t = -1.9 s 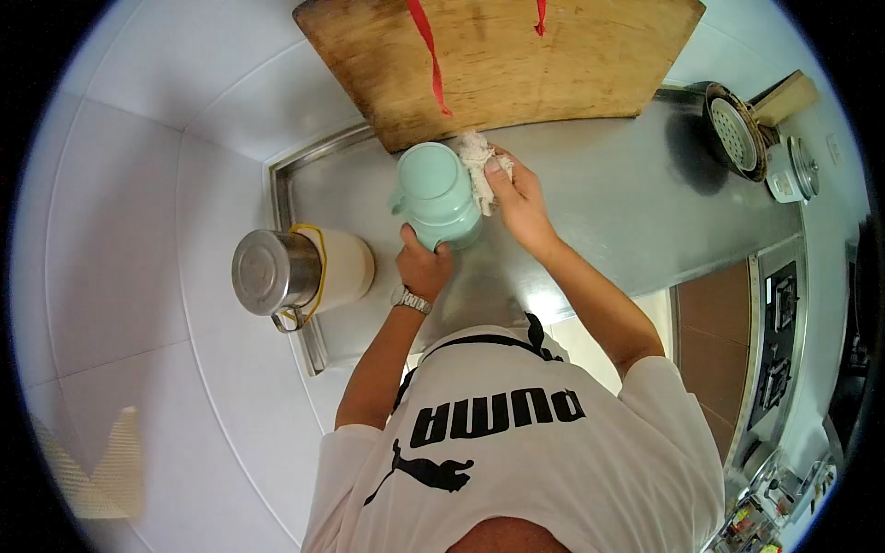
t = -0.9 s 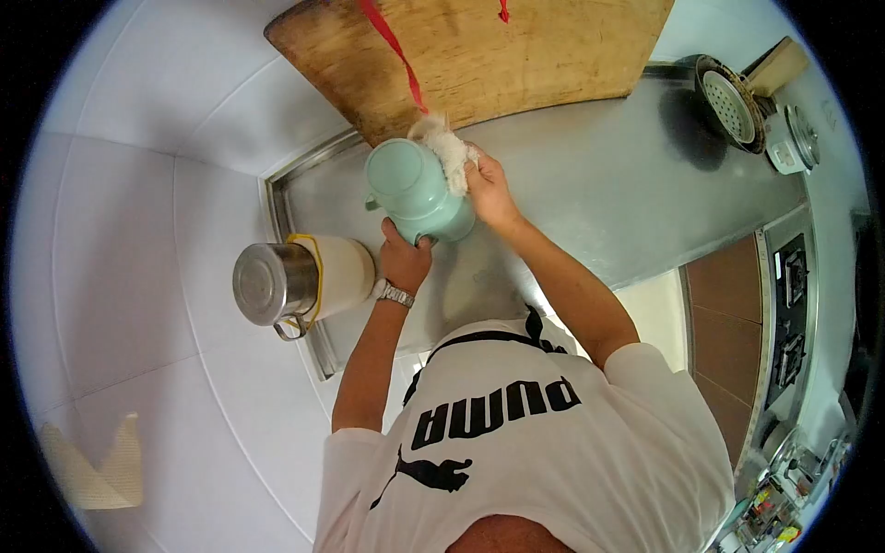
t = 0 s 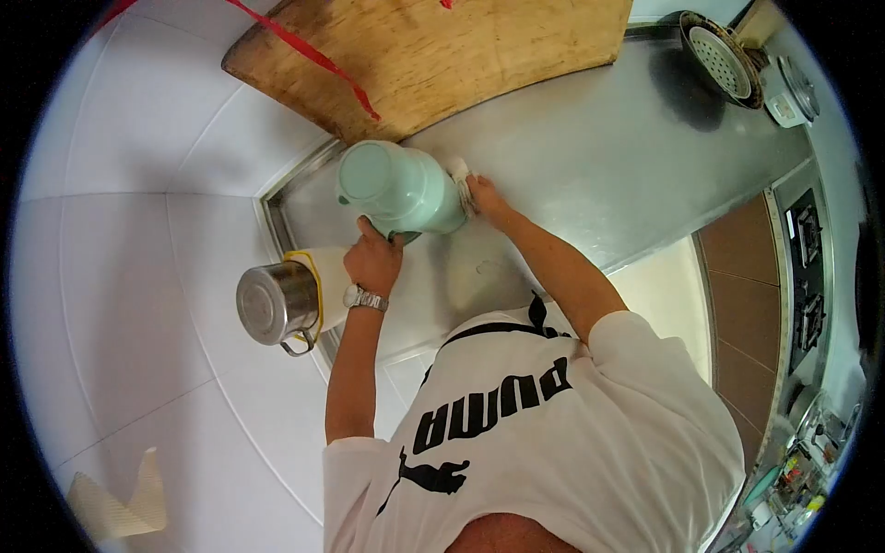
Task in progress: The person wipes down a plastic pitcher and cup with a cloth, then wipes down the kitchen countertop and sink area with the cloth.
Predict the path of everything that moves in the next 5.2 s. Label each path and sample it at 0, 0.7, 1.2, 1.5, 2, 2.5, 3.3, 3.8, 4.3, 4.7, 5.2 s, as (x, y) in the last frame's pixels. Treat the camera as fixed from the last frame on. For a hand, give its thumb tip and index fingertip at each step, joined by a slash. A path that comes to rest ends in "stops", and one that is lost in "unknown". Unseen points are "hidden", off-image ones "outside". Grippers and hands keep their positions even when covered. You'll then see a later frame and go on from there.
mint green plastic pitcher: (418, 195) (410, 199) (409, 204) (405, 205) (408, 204) (408, 202) (407, 211) (399, 209) (396, 206) (388, 202) (387, 204)
mint green plastic cup: (372, 176) (374, 185) (368, 195) (359, 203) (359, 198) (356, 194) (348, 210) (341, 206) (346, 208) stops
off-white cloth: (460, 182) (441, 173) (404, 155) (445, 184) (442, 170) (437, 188) (437, 194) (407, 179) (424, 193) (445, 145) (388, 169)
left hand: (396, 237)/(360, 219) (364, 229)/(349, 210) (368, 207)/(367, 192) (368, 207)/(365, 189) (328, 215)/(312, 210) (391, 198)/(332, 174) (363, 237)/(330, 176) (365, 209)/(315, 187) (366, 228)/(328, 178) (367, 230)/(327, 180) unknown
right hand: (466, 174)/(460, 183) (446, 161)/(433, 169) (417, 140)/(397, 146) (454, 172)/(452, 178) (451, 151)/(440, 165) (443, 179)/(430, 174) (439, 183)/(429, 179) (403, 168)/(389, 170) (424, 182)/(413, 178) (453, 124)/(437, 126) (379, 151)/(379, 155)

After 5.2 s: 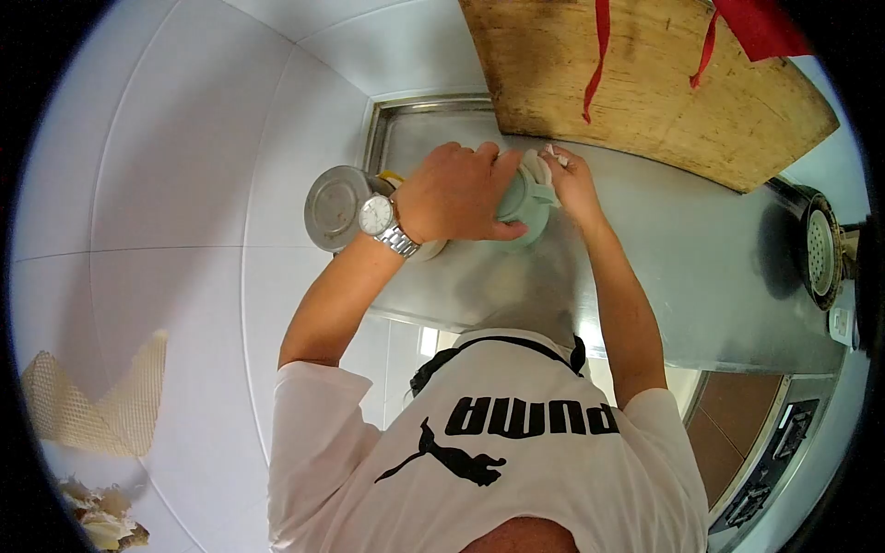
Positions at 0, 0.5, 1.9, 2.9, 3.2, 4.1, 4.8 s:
mint green plastic pitcher: (530, 206) (528, 208) (545, 220) (542, 221) (544, 213) (525, 226) (533, 226)
off-white cloth: (541, 171) (558, 195) (550, 230) (543, 171) (522, 150) (557, 174) (543, 164)
right hand: (545, 152)/(538, 153) (559, 170)/(552, 175) (548, 241)/(548, 230) (553, 171)/(545, 153) (525, 149)/(522, 155) (567, 189)/(559, 155) (543, 192)/(537, 144)

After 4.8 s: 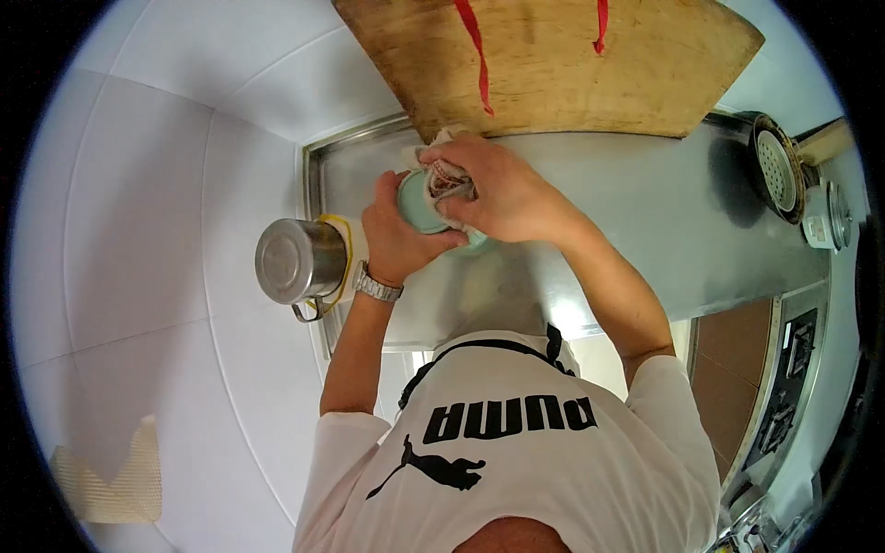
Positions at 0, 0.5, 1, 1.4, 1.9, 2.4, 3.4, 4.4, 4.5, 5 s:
mint green plastic pitcher: (466, 232) (470, 228) (474, 220) (463, 227) (467, 233) (468, 231) (469, 238) (480, 216) (480, 217) (465, 229)
mint green plastic cup: (426, 200) (427, 201) (431, 202) (431, 201) (436, 199) (438, 201) (435, 203) (438, 196) (435, 197) (403, 179)
off-white cloth: (445, 174) (420, 166) (398, 150) (408, 182) (405, 205) (427, 174) (423, 209) (516, 210) (507, 210) (512, 226)
left hand: (471, 239)/(400, 175) (469, 236)/(396, 175) (470, 234)/(390, 172) (471, 232)/(409, 180) (471, 228)/(431, 186) (473, 230)/(422, 183) (472, 232)/(430, 170) (470, 227)/(433, 179) (469, 225)/(428, 177) (392, 189)/(355, 169)
right hand: (452, 201)/(435, 157) (437, 197)/(411, 159) (403, 173)/(397, 122) (441, 203)/(406, 183) (486, 219)/(450, 224) (474, 203)/(440, 184) (447, 211)/(408, 191) (521, 199)/(506, 175) (515, 207)/(502, 182) (515, 212)/(511, 203)

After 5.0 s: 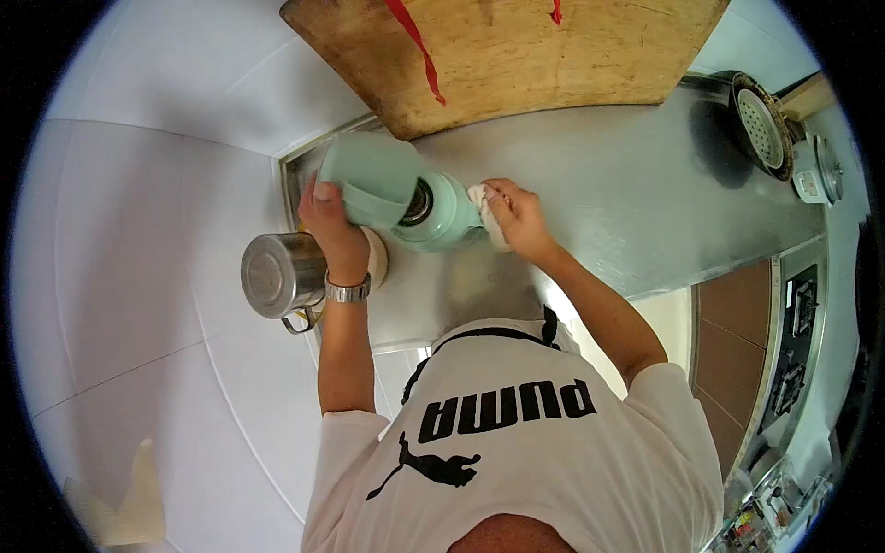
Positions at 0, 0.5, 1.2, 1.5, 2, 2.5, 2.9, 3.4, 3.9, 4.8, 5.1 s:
mint green plastic cup: (369, 178) (294, 181) (286, 190) (349, 162) (480, 118) (600, 157) (598, 201) (579, 210) (593, 194) (568, 207) (573, 211)
off-white cloth: (488, 213) (508, 130) (309, 165) (392, 107) (666, 111) (773, 219) (638, 208) (604, 152) (611, 127) (565, 141) (569, 148)
left hand: (358, 190)/(320, 175) (245, 196)/(281, 155) (229, 209)/(266, 153) (236, 187)/(290, 143) (407, 135)/(415, 78) (568, 169)/(549, 135) (609, 232)/(581, 188) (575, 210)/(545, 164) (611, 228)/(567, 154) (540, 183)/(551, 154) (576, 272)/(548, 163)
right hand: (489, 198)/(484, 190) (560, 105)/(523, 88) (318, 216)/(308, 110) (406, 120)/(380, 82) (682, 110)/(641, 45) (766, 262)/(797, 178) (653, 189)/(683, 107) (602, 178)/(612, 143) (588, 151)/(602, 127) (574, 159)/(576, 135) (557, 179)/(544, 178)

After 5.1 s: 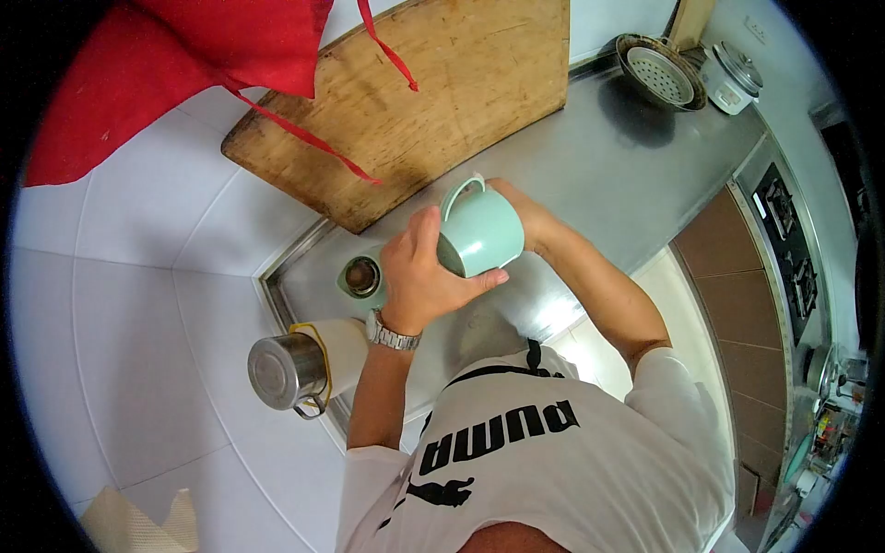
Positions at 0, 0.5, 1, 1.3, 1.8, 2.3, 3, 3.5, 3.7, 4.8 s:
mint green plastic cup: (480, 231) (465, 251) (472, 235) (468, 249) (448, 228) (449, 228) (479, 248) (496, 268) (494, 269) (502, 277)
off-white cloth: (447, 185) (450, 194) (486, 184) (471, 191) (490, 192) (540, 168) (503, 212) hidden hidden hidden
left hand: (501, 277)/(436, 203) (422, 227)/(462, 225) (491, 275)/(422, 209) (413, 217)/(452, 218) (381, 226)/(420, 195) (379, 228)/(426, 203) (439, 239)/(476, 234) (503, 293)/(451, 231) (505, 303)/(459, 229) (476, 285)/(463, 250)
right hand: (460, 212)/(454, 216) (477, 214)/(473, 196) (465, 215)/(459, 215) (489, 220)/(483, 200) (496, 193)/(484, 163) (545, 174)/(560, 141) (516, 256)/(500, 245) (490, 278)/(480, 273) (488, 269)/(473, 264) (501, 288)/(487, 266)

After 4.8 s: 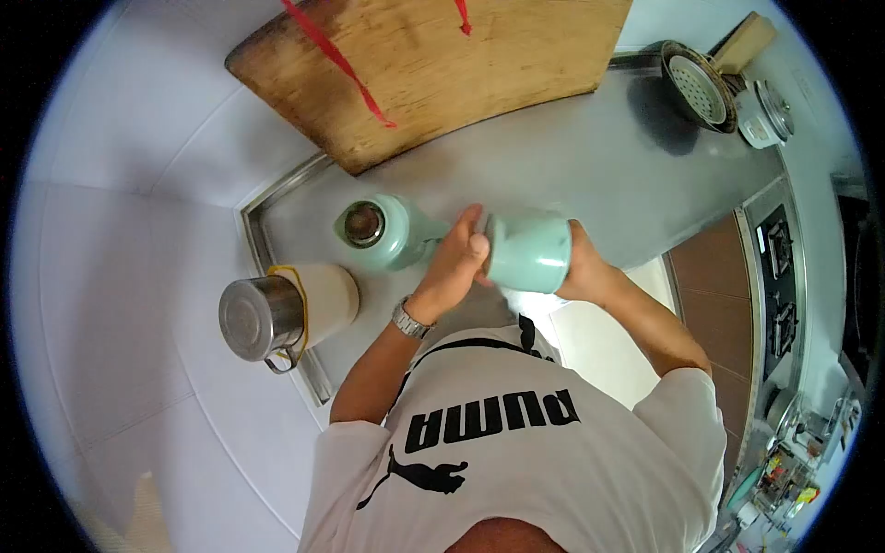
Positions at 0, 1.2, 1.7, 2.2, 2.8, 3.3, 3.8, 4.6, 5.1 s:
mint green plastic cup: (527, 253) (502, 250) (498, 249) (461, 241) (477, 230) (475, 232) (511, 249) (509, 244) (463, 226)
off-white cloth: hidden hidden hidden (521, 268) (566, 233) (517, 223) (537, 214) (540, 229) (580, 191)
left hand: (504, 258)/(483, 214) (485, 230)/(486, 217) (477, 226)/(481, 211) (410, 212)/(455, 205) (418, 207)/(470, 193) (427, 233)/(458, 203) (493, 223)/(506, 213) (444, 198)/(497, 203) (411, 204)/(459, 192)
right hand: (523, 265)/(515, 239) (496, 262)/(488, 241) (512, 272)/(496, 256) (519, 279)/(503, 255) (562, 240)/(563, 191) (511, 218)/(508, 198) (551, 218)/(542, 195) (554, 224)/(560, 208) (610, 197)/(613, 168)

